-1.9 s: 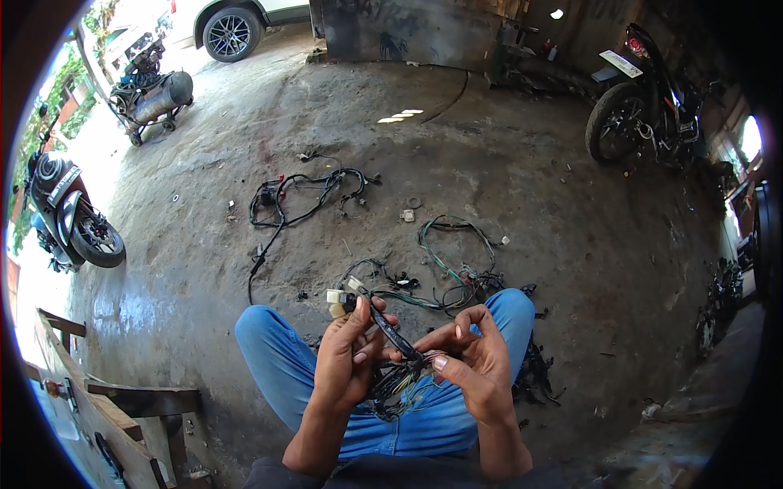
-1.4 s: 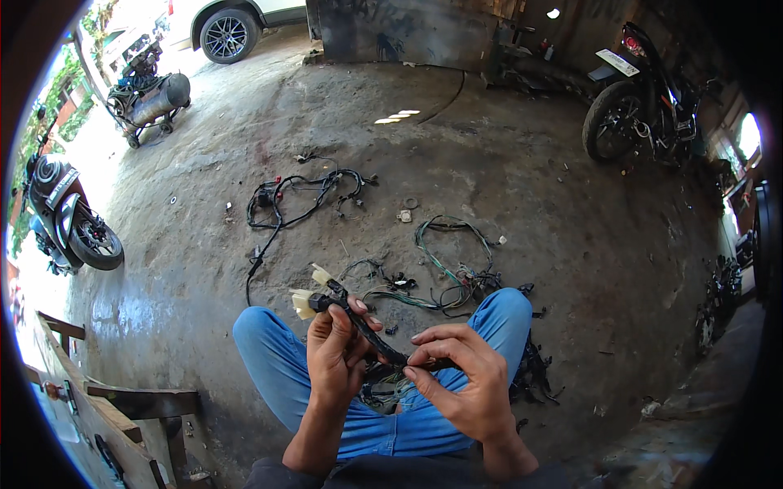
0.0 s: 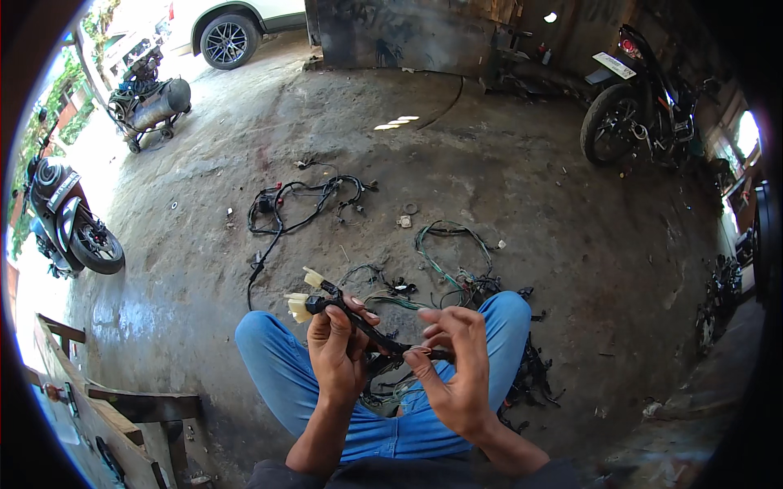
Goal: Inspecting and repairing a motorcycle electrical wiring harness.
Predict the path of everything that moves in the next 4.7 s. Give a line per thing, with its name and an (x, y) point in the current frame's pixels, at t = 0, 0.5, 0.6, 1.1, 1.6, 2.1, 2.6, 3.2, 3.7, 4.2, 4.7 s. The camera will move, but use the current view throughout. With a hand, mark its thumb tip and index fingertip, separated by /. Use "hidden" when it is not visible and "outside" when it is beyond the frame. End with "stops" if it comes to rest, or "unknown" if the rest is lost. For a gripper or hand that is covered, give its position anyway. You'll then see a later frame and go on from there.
black wiring harness with white connectors: (372, 334) (391, 332) (391, 341) (391, 325) (401, 327) (393, 297) (378, 286) (399, 291) (411, 300) (391, 303) (434, 330)
left hand: (325, 309)/(353, 304) (401, 336)/(389, 319) (413, 335)/(400, 320) (406, 332)/(408, 330) (413, 339)/(415, 325) (388, 293)/(385, 287) (381, 290)/(378, 285) (408, 297)/(398, 288) (414, 300)/(412, 281) (387, 297)/(394, 298) (409, 351)/(454, 324)
right hand: (409, 353)/(416, 329) (419, 328)/(422, 319) (416, 331)/(417, 323) (421, 325)/(420, 324) (428, 300)/(429, 305) (407, 322)/(413, 315) (386, 311)/(394, 300) (403, 298)/(417, 295) (413, 300)/(422, 299) (415, 305)/(419, 299) (443, 301)/(441, 288)

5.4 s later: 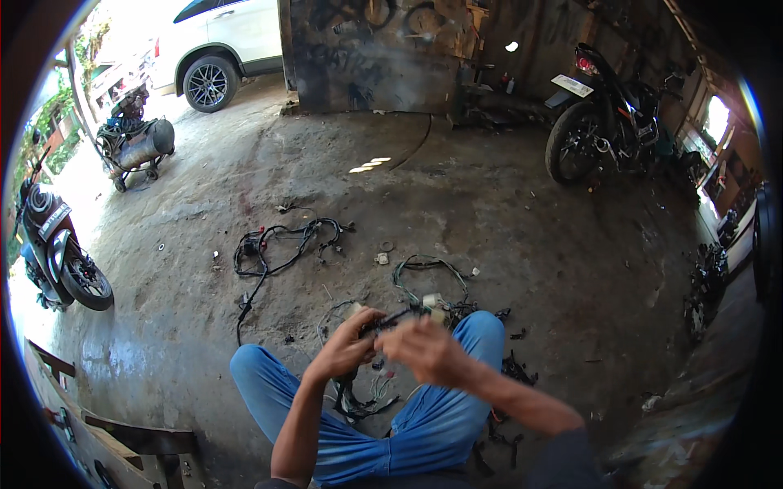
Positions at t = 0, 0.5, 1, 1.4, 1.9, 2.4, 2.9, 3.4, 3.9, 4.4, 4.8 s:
black wiring harness with white connectors: (382, 326) (387, 350) (384, 327) (392, 324) (379, 324) (386, 338) (371, 332) (393, 343) (383, 314) (401, 342) (392, 323)
strip of black electrical tape: hidden hidden hidden hidden hidden hidden hidden (415, 331) (397, 334) (433, 326) hidden
left hand: (382, 334)/(390, 321) (388, 336)/(397, 333) (382, 312)/(389, 314) (388, 323)/(382, 316) (368, 320)/(371, 310) (386, 329)/(392, 326) (367, 313)/(368, 318) (392, 340)/(393, 336) (384, 310)/(380, 313) (392, 330)/(393, 332) (380, 322)/(378, 321)
right hand: (398, 354)/(387, 351) (426, 310)/(426, 305) (429, 297)/(432, 291) (389, 322)/(395, 304) (389, 336)/(391, 323) (408, 340)/(407, 335) (384, 350)/(383, 338) (438, 316)/(429, 319) (409, 355)/(410, 349) (460, 310)/(454, 313) (382, 356)/(380, 352)

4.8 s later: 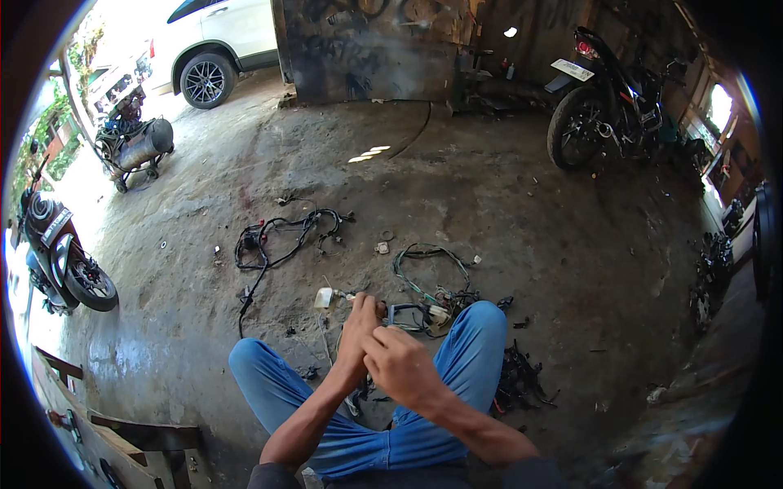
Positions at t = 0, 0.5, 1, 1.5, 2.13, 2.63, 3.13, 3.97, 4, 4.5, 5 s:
black wiring harness with white connectors: (387, 314) (387, 322) (371, 319) (383, 344) (384, 333) (365, 331) (330, 315) (375, 319) (376, 320) (373, 327) (385, 326)
strip of black electrical tape: hidden hidden hidden (399, 324) (407, 307) (413, 312) (392, 383) stops
strip of black electrical tape: hidden hidden hidden hidden hidden hidden hidden hidden hidden (412, 298) (432, 264)
left hand: (375, 313)/(373, 313) (384, 319)/(387, 327) (376, 310)/(369, 315) (386, 339)/(381, 337) (385, 329)/(376, 346) (356, 319)/(350, 348) (324, 270)/(331, 295) (367, 318)/(365, 316) (368, 320)/(366, 317) (380, 329)/(363, 308) (399, 329)/(379, 305)
right hand: (376, 348)/(374, 344) (414, 329)/(408, 323) (380, 333)/(385, 327) (412, 314)/(426, 306) (433, 281)/(456, 291) (452, 296)/(471, 310) (427, 336)/(453, 353) (378, 324)/(385, 315) (379, 323)/(384, 317) (424, 275)/(453, 300) (440, 241)/(462, 256)

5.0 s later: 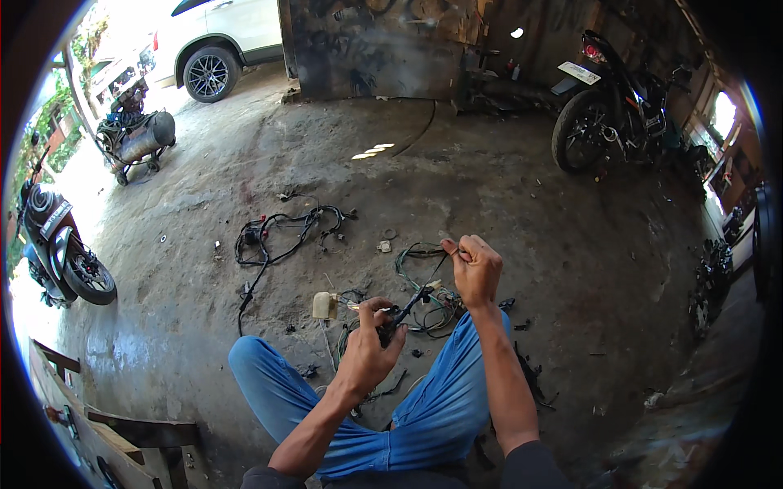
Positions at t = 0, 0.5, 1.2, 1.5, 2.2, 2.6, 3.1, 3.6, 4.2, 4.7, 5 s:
black wiring harness with white connectors: (389, 326) (366, 340) (373, 317) (379, 327) (379, 341) (386, 337) (393, 341) (376, 326) (373, 322) (377, 324) (358, 299)
strip of black electrical tape: (438, 265) (532, 236) hidden hidden hidden hidden hidden hidden hidden hidden hidden
long thin strip of black tape: hidden hidden hidden hidden hidden hidden (422, 319) (397, 323) (407, 295) (445, 287) (459, 274)
left hand: (404, 330)/(384, 305) (381, 342)/(366, 328) (372, 316)/(369, 312) (377, 321)/(382, 315) (378, 324)/(378, 319) (389, 343)/(383, 318) (397, 353)/(395, 339) (376, 335)/(375, 327) (372, 325)/(368, 314) (378, 321)/(369, 297) (360, 295)/(347, 281)
right hand: (446, 242)/(469, 258) (542, 224)/(546, 234) (544, 381)/(550, 375) (453, 349)/(453, 336) (391, 343)/(392, 326) (405, 333)/(406, 331) (431, 305)/(433, 304) (409, 327)/(406, 331) (435, 280)/(436, 278) (490, 261)/(492, 263) (506, 262)/(507, 263)

